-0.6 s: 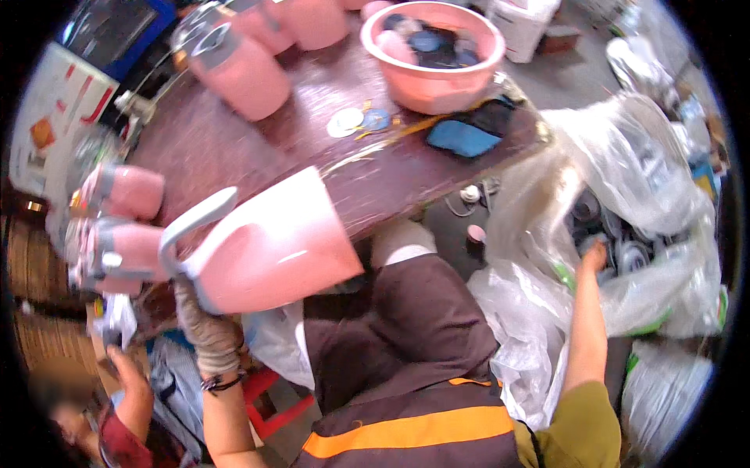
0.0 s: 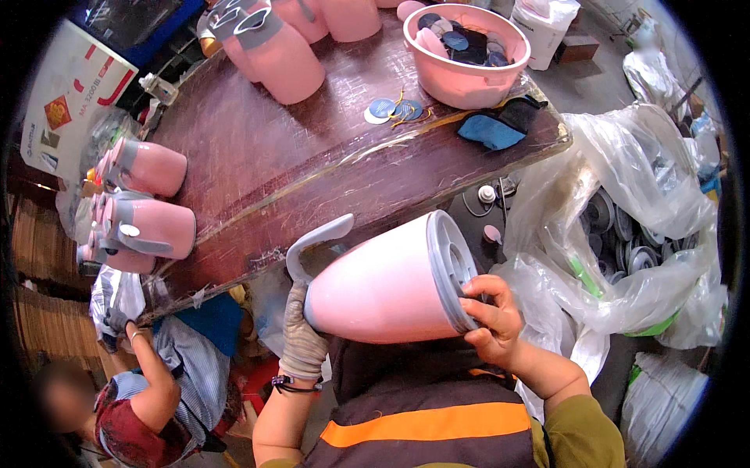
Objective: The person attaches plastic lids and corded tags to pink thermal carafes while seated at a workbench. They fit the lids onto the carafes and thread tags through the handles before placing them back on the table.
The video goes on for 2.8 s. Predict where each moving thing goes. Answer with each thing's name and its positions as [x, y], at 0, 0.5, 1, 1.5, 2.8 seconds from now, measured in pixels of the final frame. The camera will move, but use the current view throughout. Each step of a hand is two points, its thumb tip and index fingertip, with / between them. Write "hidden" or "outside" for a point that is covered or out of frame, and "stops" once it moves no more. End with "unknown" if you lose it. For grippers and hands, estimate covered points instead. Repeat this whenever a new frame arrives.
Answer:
pink carafe with gray handle: [375, 284] [374, 254] [379, 316] [397, 315] [366, 353]
round gray plastic base cap: [454, 270] [464, 253] hidden hidden hidden
left hand: [296, 283]/[320, 274] [291, 296]/[293, 263] [324, 300]/[319, 278] [358, 297]/[357, 281] [404, 303]/[405, 281]
right hand: [465, 335]/[459, 300] [456, 285]/[448, 264] [535, 309]/[532, 318] [521, 336]/[528, 336] [414, 400]/[391, 407]

